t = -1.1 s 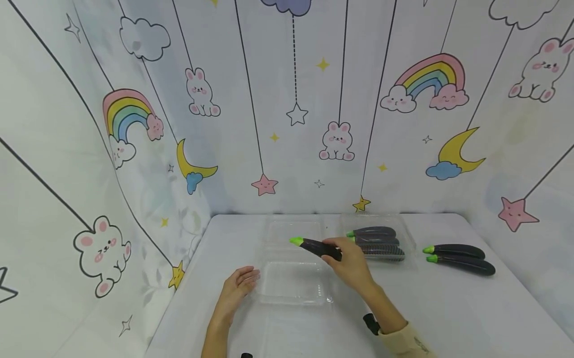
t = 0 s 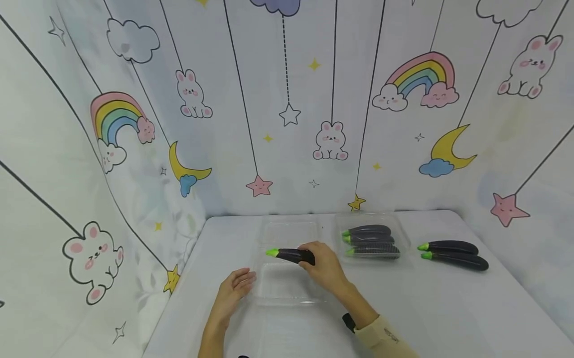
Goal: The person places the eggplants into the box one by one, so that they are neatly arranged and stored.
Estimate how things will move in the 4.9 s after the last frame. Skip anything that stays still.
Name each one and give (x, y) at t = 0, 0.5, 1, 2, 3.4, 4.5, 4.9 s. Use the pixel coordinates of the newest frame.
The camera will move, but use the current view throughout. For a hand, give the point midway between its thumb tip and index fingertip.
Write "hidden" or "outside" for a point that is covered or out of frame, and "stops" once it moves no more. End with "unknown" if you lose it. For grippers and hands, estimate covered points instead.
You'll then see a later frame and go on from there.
dark purple eggplant with green stem: (291, 256) (290, 260) (293, 262) (295, 266) stops
right hand: (300, 258) (298, 262) (301, 264) (303, 267) (342, 246) (409, 239) (434, 242)

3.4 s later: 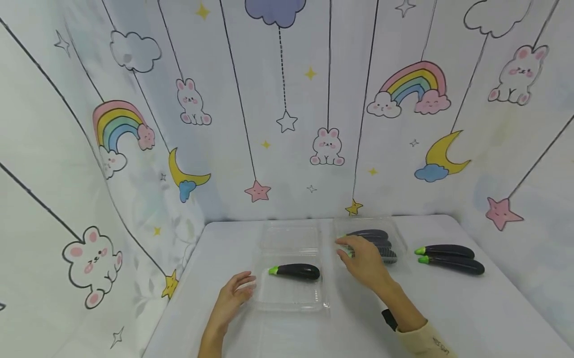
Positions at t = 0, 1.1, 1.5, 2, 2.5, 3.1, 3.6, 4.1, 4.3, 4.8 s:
right hand: (339, 249) (405, 242) (429, 245) (446, 254) (453, 259) (461, 265) (463, 269) (462, 268) (460, 266) (460, 263)

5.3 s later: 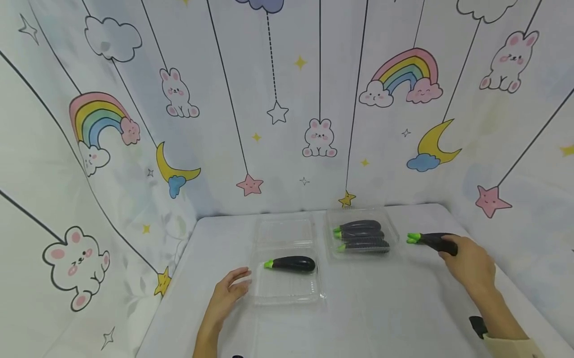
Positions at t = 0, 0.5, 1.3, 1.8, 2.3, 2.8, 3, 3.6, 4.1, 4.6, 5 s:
dark purple eggplant with green stem: (439, 244) (429, 241) (406, 234) (384, 237) (363, 238) (353, 240) (348, 240) (331, 243) (320, 246) (312, 248) (300, 254)
right hand: (446, 248) (437, 245) (416, 238) (392, 243) (374, 243) (362, 244) (357, 245) (340, 247) (329, 249) (320, 251) (307, 257)

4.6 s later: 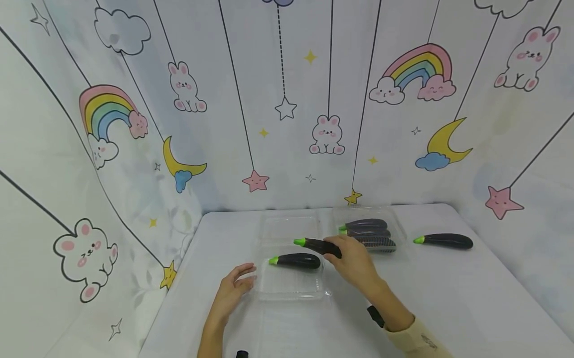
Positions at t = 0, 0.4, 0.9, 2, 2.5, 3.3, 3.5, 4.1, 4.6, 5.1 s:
dark purple eggplant with green stem: (319, 247) (307, 252) (297, 255) (293, 266) (293, 268) (294, 269) stops
right hand: (326, 250) (313, 255) (304, 258) (297, 270) (297, 272) (298, 271) (299, 270) (309, 260) (321, 254) (336, 246)

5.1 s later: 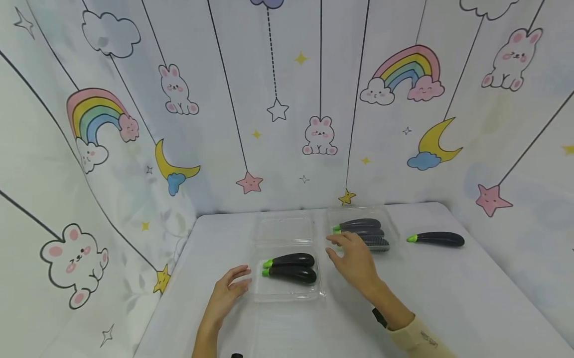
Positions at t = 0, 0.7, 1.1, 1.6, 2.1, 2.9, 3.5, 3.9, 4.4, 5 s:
right hand: (329, 246) (353, 243) (370, 240) (393, 236) (416, 231) (427, 236) (435, 239) (436, 238) (440, 237) (442, 232)

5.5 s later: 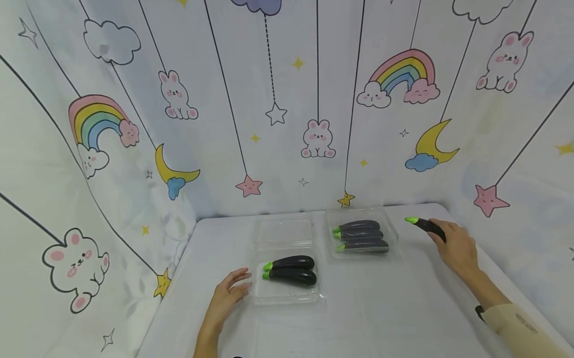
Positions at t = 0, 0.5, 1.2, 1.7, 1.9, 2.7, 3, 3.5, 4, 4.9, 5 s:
dark purple eggplant with green stem: (430, 228) (424, 226) (400, 229) (379, 236) (373, 237) (349, 244) (340, 248) (328, 249) (313, 253) (285, 267) (285, 267)
right hand: (435, 228) (427, 227) (400, 231) (380, 238) (375, 240) (351, 246) (342, 249) (329, 251) (315, 254) (287, 269) (286, 270)

